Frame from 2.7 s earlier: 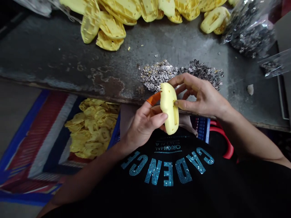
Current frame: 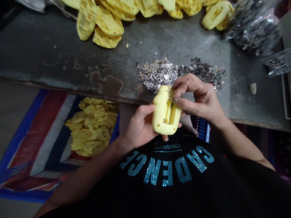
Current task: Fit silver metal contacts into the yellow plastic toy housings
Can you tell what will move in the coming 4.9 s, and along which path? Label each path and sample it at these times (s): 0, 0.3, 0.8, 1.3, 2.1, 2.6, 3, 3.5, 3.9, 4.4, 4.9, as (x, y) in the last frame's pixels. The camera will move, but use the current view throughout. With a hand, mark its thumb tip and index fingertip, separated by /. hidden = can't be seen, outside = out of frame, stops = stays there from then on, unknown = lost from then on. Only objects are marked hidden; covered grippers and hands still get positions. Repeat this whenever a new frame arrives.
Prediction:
yellow plastic toy housing: (167, 110) (168, 110) (168, 109) (168, 111) (170, 110) (179, 105) (179, 104) hidden hidden hidden hidden
yellow plastic toy housing: (109, 22) (109, 22) (109, 22) (109, 22) (109, 22) (109, 22) (109, 22) (109, 22) (104, 14) (161, 65) (174, 125)
left hand: (160, 103)/(176, 101) (160, 104)/(174, 104) (160, 104)/(174, 96) (161, 106)/(175, 102) (162, 106)/(174, 101) (176, 123)/(175, 101) (174, 124)/(178, 107) unknown
right hand: (173, 101)/(176, 102) (171, 99)/(175, 102) (174, 101)/(172, 101) (178, 109)/(169, 102) (178, 103)/(173, 91) (178, 108)/(181, 86) (180, 110)/(189, 86) (139, 54)/(132, 44) (123, 29)/(121, 30) (190, 56)/(185, 67) (202, 117)/(198, 110)

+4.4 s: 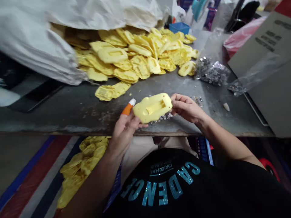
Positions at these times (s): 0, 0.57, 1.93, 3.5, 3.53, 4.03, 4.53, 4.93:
yellow plastic toy housing: (153, 107) (170, 148) (165, 130) (161, 130) (161, 130) (162, 130) (162, 130) (171, 133)
left hand: (141, 117)/(137, 106) (175, 147)/(171, 138) (160, 122)/(171, 124) (159, 119)/(168, 123) (160, 119)/(168, 123) (158, 121)/(168, 123) (159, 121)/(169, 123) (169, 122)/(178, 128)
right hand: (168, 101)/(169, 104) (190, 136)/(187, 131) (205, 123)/(204, 122) (202, 119)/(202, 119) (201, 119)/(201, 119) (200, 120)/(202, 115) (180, 113)/(177, 105) (187, 113)/(186, 104)

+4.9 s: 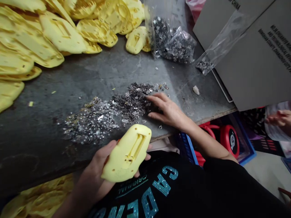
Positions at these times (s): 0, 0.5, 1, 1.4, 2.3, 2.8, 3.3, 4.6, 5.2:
yellow plastic toy housing: (127, 153) (117, 152) (117, 151) (124, 151) (115, 171) (115, 173) (116, 173) (119, 169) (124, 167)
small silver metal contact: hidden (165, 86) (178, 97) (168, 102) (119, 141) (120, 146) (114, 149) (128, 143) (129, 143)
left hand: (120, 138)/(141, 137) (106, 138)/(129, 132) (107, 137)/(130, 131) (111, 139)/(136, 133) (96, 158)/(132, 146) (99, 157)/(129, 146) (100, 154)/(130, 138) (100, 161)/(123, 139) (105, 157)/(131, 131)
right hand: (152, 113)/(147, 99) (169, 90)/(166, 88) (181, 99)/(179, 99) (170, 106)/(170, 107) (128, 143)/(122, 142) (132, 151)/(118, 151) (130, 154)/(113, 149) (130, 145)/(133, 142) (135, 142)/(139, 145)

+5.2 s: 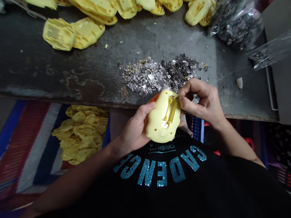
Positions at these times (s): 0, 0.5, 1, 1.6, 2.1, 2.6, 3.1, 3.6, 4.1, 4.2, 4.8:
yellow plastic toy housing: (164, 116) (165, 116) (165, 115) (160, 120) (161, 132) (147, 93) (163, 110) (161, 114) (164, 112) stops
small silver metal contact: hidden hidden hidden hidden hidden (193, 91) (176, 104) (168, 102) (172, 101) stops
left hand: (158, 99)/(171, 94) (159, 100)/(172, 97) (162, 109)/(166, 95) (148, 109)/(158, 106) unknown
right hand: (179, 100)/(183, 103) (182, 97)/(177, 99) (174, 105)/(171, 97) (172, 109)/(173, 99) (175, 120)/(169, 111) (198, 91)/(196, 92) (178, 108)/(175, 107) (174, 109)/(170, 106) (178, 108)/(173, 107) (176, 110)/(172, 108) (179, 108)/(172, 104)

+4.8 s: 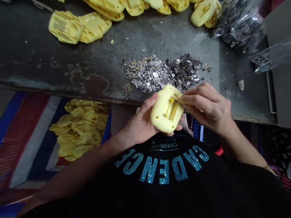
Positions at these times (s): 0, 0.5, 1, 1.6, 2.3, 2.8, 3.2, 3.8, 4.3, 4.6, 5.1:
yellow plastic toy housing: (167, 109) (172, 110) (171, 111) (124, 104) (129, 94) (136, 96) (136, 96) (140, 99) (149, 105) (159, 114) (163, 114)
small silver metal contact: hidden hidden hidden hidden hidden (173, 107) (173, 106) (173, 110) (169, 106) (164, 102) (166, 103)
left hand: (162, 93)/(180, 98) (166, 105)/(171, 91) (167, 123)/(173, 104) (114, 113)/(127, 92) (107, 90)/(137, 90) (116, 99)/(142, 92) (119, 98)/(144, 95) (123, 103)/(145, 96) (140, 108)/(153, 95) (147, 110)/(162, 100) (149, 111)/(167, 103)
right hand: (184, 105)/(177, 102) (180, 107)/(177, 90) (173, 111)/(175, 90) (171, 85)/(167, 81) (170, 92)/(169, 93) (175, 102)/(174, 102) (175, 95)/(175, 96) (173, 108)/(174, 110) (174, 109)/(176, 112) (164, 105)/(170, 105) (167, 103)/(171, 106)

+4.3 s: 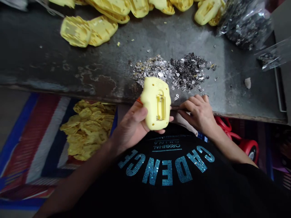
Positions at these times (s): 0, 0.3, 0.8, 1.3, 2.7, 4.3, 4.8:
yellow plastic toy housing: (156, 104) (166, 112) (170, 113) (169, 111) (167, 113) hidden hidden
yellow plastic toy housing: (75, 31) (75, 31) (75, 31) (75, 31) (75, 31) (75, 31) (64, 15)
small silver metal contact: (175, 105) (172, 100) (173, 101) (170, 100) (173, 107) hidden hidden
left hand: (148, 107)/(158, 94) (154, 109)/(168, 99) (157, 109)/(173, 102) (158, 108)/(171, 103) (161, 118)/(165, 100) unknown
right hand: (179, 108)/(181, 111) (172, 103)/(177, 103) (174, 101)/(177, 105) (171, 100)/(176, 105) (173, 111)/(168, 90) (119, 51)/(100, 40) (84, 11)/(110, 30)

